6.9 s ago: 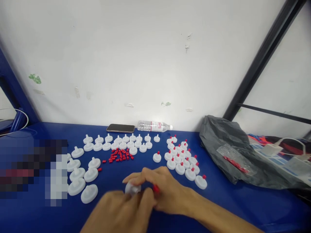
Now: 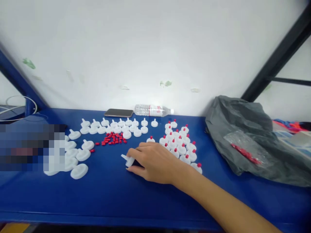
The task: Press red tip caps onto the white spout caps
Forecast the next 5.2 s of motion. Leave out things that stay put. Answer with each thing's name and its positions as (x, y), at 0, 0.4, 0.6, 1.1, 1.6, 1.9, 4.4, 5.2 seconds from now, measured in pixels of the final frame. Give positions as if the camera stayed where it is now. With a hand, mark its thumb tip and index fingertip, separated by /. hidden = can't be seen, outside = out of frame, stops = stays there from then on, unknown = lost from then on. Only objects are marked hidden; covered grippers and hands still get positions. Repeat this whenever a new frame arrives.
white spout cap: (129, 161) (126, 161) (125, 164) (124, 161) (124, 160) (125, 155) hidden hidden
red tip cap: hidden (142, 179) (139, 175) (132, 165) (125, 156) (125, 152) hidden hidden
white spout cap: (79, 171) (79, 171) (79, 171) (79, 171) (79, 171) (79, 171) (98, 172) (106, 165)
right hand: (129, 169)/(132, 161) (126, 170)/(127, 164) (125, 171)/(125, 164) (125, 168)/(122, 161) (128, 166)/(120, 160) (133, 160)/(119, 149) (122, 157)/(116, 148) (123, 154)/(116, 154)

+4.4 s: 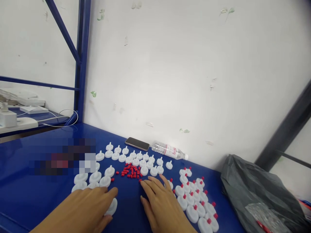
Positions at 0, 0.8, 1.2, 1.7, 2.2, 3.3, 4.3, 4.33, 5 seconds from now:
white spout cap: (111, 206) (124, 200) (129, 204) (141, 195) (143, 200) (172, 169) (173, 173) stops
red tip cap: (140, 181) (145, 189) (140, 200) (148, 196) (148, 203) (172, 163) (173, 168) stops
white spout cap: (169, 165) (169, 165) (169, 165) (169, 165) (169, 165) (169, 165) (169, 165) (169, 165) (157, 184)
left hand: (103, 210)/(116, 198) (120, 202)/(128, 198) (125, 209)/(134, 201) (148, 200)/(151, 193) (154, 206)/(154, 206) (130, 183)/(135, 179) (126, 180)/(130, 187) (127, 180)/(130, 187) (131, 179)/(133, 182)
right hand: (143, 196)/(138, 182) (147, 193)/(143, 191) (140, 202)/(138, 203) (144, 199)/(147, 191) (142, 204)/(145, 199) (172, 167)/(172, 168) (172, 161)/(170, 165) (172, 162)/(170, 166) (159, 174)/(162, 179)

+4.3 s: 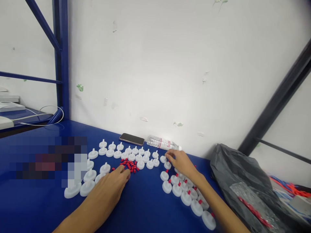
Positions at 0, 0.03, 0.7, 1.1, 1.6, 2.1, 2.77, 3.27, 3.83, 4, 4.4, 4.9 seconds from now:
white spout cap: (163, 159) (163, 159) (154, 177) (140, 190) (144, 182) (145, 179) (142, 187) (165, 153) (172, 163) (173, 163) hidden hidden
red tip cap: hidden hidden hidden hidden (141, 177) (142, 176) (157, 160) (167, 148) hidden hidden hidden hidden
white spout cap: (156, 162) (156, 162) (156, 162) (156, 162) (156, 162) (156, 162) (156, 162) (156, 162) (156, 162) (156, 162) (156, 162) (161, 157)
left hand: (123, 176)/(127, 182) (123, 176)/(126, 182) (127, 174)/(130, 178) (131, 171)/(136, 174) (136, 179)/(142, 184) (138, 179)/(146, 185) (151, 200)/(155, 188) (130, 165)/(130, 165) (106, 163)/(106, 167) (108, 171)/(110, 173) (105, 173)/(106, 179) (106, 173)/(107, 179)
right hand: (167, 154)/(165, 158) (167, 154)/(165, 158) (155, 167)/(158, 172) (133, 201)/(137, 187) (143, 188)/(139, 171) (143, 186)/(139, 172) (145, 191)/(141, 190) (162, 158)/(163, 153) (171, 164)/(169, 160) (169, 163)/(168, 159) (160, 165)/(154, 163) (160, 164)/(157, 155)

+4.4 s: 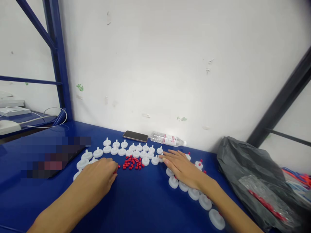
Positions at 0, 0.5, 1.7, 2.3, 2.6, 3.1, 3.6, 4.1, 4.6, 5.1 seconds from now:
white spout cap: (161, 159) (166, 153) (148, 180) (150, 177) (147, 181) (147, 175) (149, 179) (143, 176) hidden hidden
red tip cap: (119, 166) (119, 167) (140, 174) (143, 177) (145, 179) (148, 182) (150, 185) (148, 177) hidden hidden
left hand: (111, 171)/(112, 177) (112, 170)/(113, 176) (135, 174)/(137, 179) (148, 178)/(145, 176) (148, 178)/(151, 171) (152, 184)/(155, 174) (153, 196)/(157, 180) (149, 185)/(149, 173) (114, 154)/(112, 151) (124, 174)/(135, 169)
right hand: (165, 161)/(159, 159) (165, 160)/(161, 151) (149, 186)/(141, 177) (153, 184)/(147, 175) (150, 188)/(145, 178) (143, 187)/(138, 166) (141, 199)/(138, 170) (146, 180)/(148, 176) (163, 162)/(160, 158) (159, 167)/(152, 160)

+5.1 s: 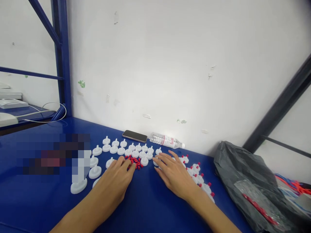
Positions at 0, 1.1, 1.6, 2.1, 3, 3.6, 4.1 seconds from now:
white spout cap: (156, 162) (151, 177) (155, 173) (162, 166) (155, 172) (153, 172) (154, 177)
red tip cap: hidden (145, 177) (143, 172) (155, 182) (147, 176) (142, 172) hidden
left hand: (123, 173)/(134, 169) (142, 177)/(147, 179) (141, 173)/(142, 176) (137, 174)/(141, 178) (138, 184)/(140, 188) (138, 170)/(141, 174) (136, 180)/(140, 189)
right hand: (158, 167)/(152, 160) (149, 185)/(143, 172) (148, 181)/(147, 167) (156, 170)/(153, 161) (149, 174)/(148, 163) (144, 181)/(146, 166) (143, 189)/(145, 173)

